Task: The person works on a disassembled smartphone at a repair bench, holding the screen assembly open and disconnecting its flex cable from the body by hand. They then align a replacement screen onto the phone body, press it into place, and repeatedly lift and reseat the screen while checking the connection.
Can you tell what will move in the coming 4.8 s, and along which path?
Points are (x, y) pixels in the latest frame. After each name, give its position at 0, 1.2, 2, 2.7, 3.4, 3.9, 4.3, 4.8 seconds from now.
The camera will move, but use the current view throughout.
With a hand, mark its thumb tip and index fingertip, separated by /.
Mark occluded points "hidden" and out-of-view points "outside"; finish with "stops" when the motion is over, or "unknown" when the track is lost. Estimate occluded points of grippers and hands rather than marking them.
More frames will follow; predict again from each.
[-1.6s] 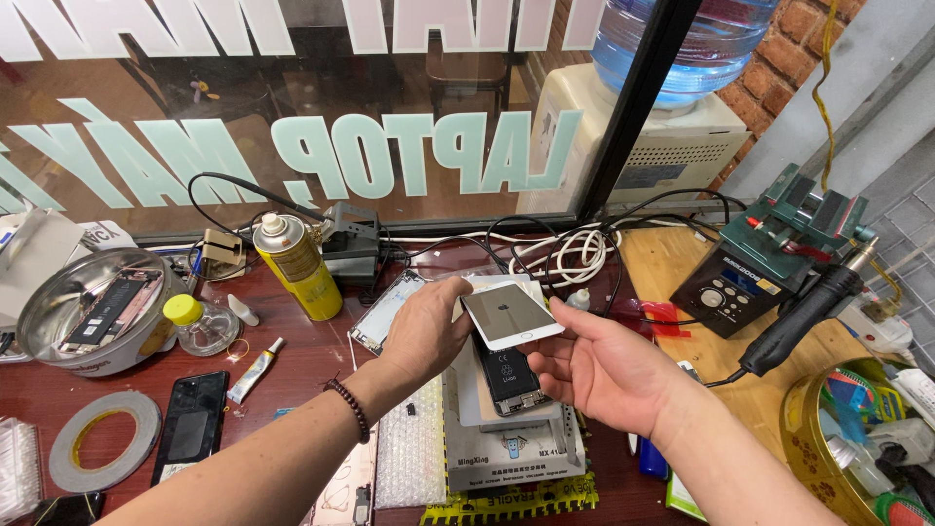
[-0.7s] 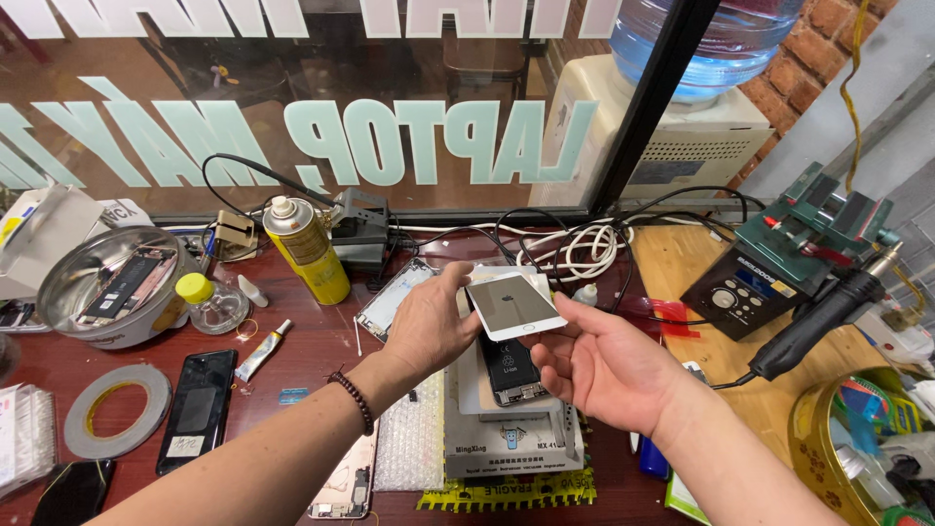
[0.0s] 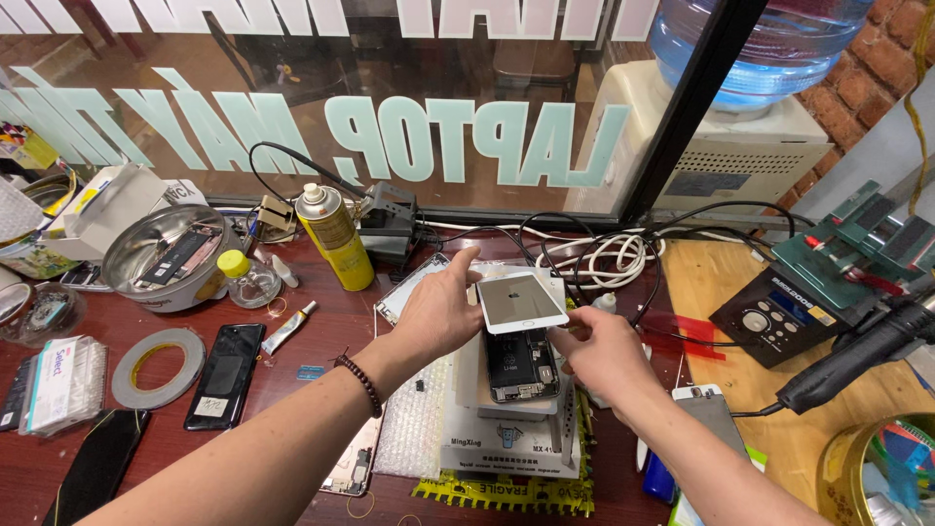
right hand: (551, 334)/(555, 325) (547, 338)/(552, 340) (548, 340)/(554, 340) (546, 338)/(551, 339) (536, 338)/(537, 319) (535, 336)/(533, 320) (536, 338)/(532, 322) (541, 336)/(544, 310)

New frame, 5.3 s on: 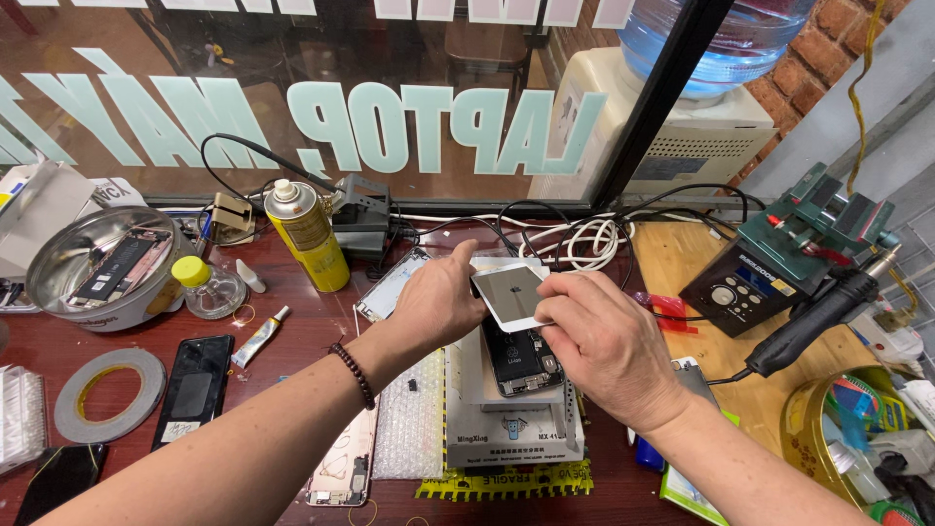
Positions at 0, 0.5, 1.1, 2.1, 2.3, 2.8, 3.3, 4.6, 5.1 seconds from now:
right hand: (547, 329)/(544, 315) (547, 328)/(545, 311) (546, 324)/(545, 311) (547, 330)/(552, 309) (543, 330)/(546, 328) (538, 338)/(539, 324) (548, 329)/(551, 312) (548, 334)/(551, 332) (563, 352)/(566, 293)

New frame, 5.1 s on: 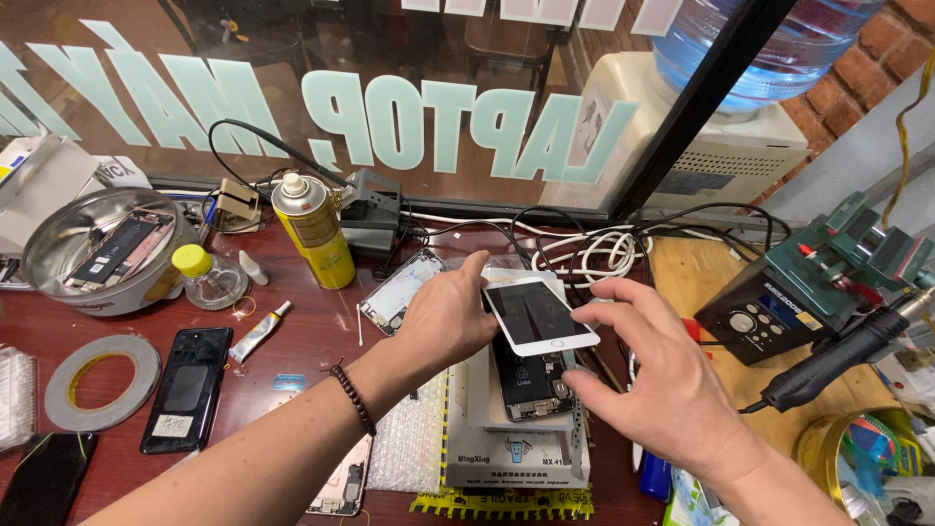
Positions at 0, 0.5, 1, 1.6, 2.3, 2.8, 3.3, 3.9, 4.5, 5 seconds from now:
right hand: (578, 381)/(586, 319) (540, 362)/(544, 313) (534, 360)/(538, 327) (549, 360)/(544, 324) (564, 362)/(568, 333) (565, 353)/(561, 335) (578, 347)/(585, 292) (551, 316)/(545, 272) (556, 330)/(564, 316) (549, 337)/(557, 285)

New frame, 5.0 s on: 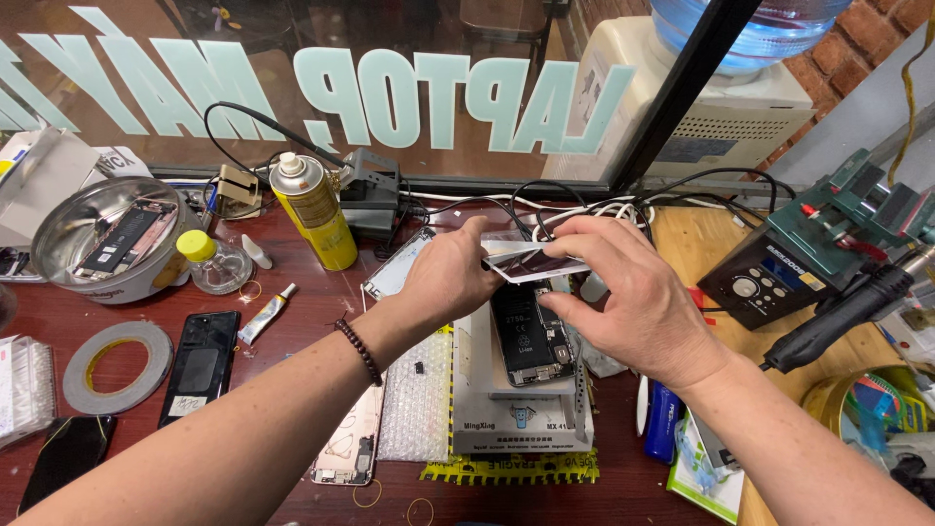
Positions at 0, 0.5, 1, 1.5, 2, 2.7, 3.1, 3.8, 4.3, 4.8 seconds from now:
right hand: (548, 301)/(553, 248) (619, 269)/(578, 233) (556, 217)/(539, 227) (556, 332)/(534, 244) (544, 298)/(537, 259) (554, 289)/(537, 264) (552, 290)/(539, 255) (548, 278)/(544, 222) (554, 280)/(555, 240) (562, 284)/(572, 254)

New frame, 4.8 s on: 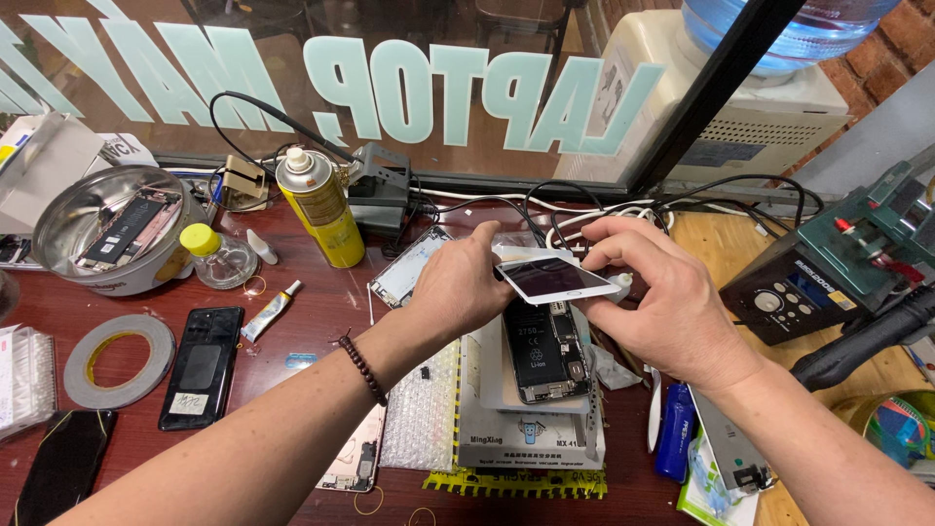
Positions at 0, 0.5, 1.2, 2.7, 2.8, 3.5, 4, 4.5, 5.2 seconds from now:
right hand: (581, 298)/(593, 267) (577, 298)/(587, 265) (569, 287)/(568, 251) (573, 288)/(576, 265) (572, 287)/(575, 261) (567, 283)/(568, 238) (570, 285)/(568, 239) (563, 293)/(565, 245) (570, 313)/(569, 257)

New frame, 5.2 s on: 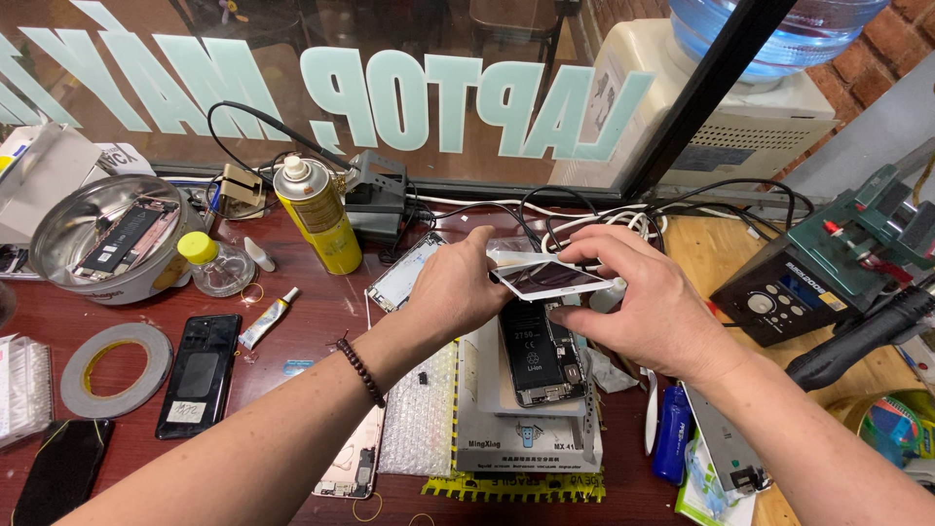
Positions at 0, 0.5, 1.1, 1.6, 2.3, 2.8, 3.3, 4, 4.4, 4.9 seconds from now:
right hand: (565, 316)/(564, 261) (559, 314)/(560, 265) (550, 308)/(549, 272) (550, 302)/(548, 261) (549, 338)/(541, 269) (575, 323)/(567, 262) (567, 293)/(566, 269) (575, 306)/(578, 282) stops

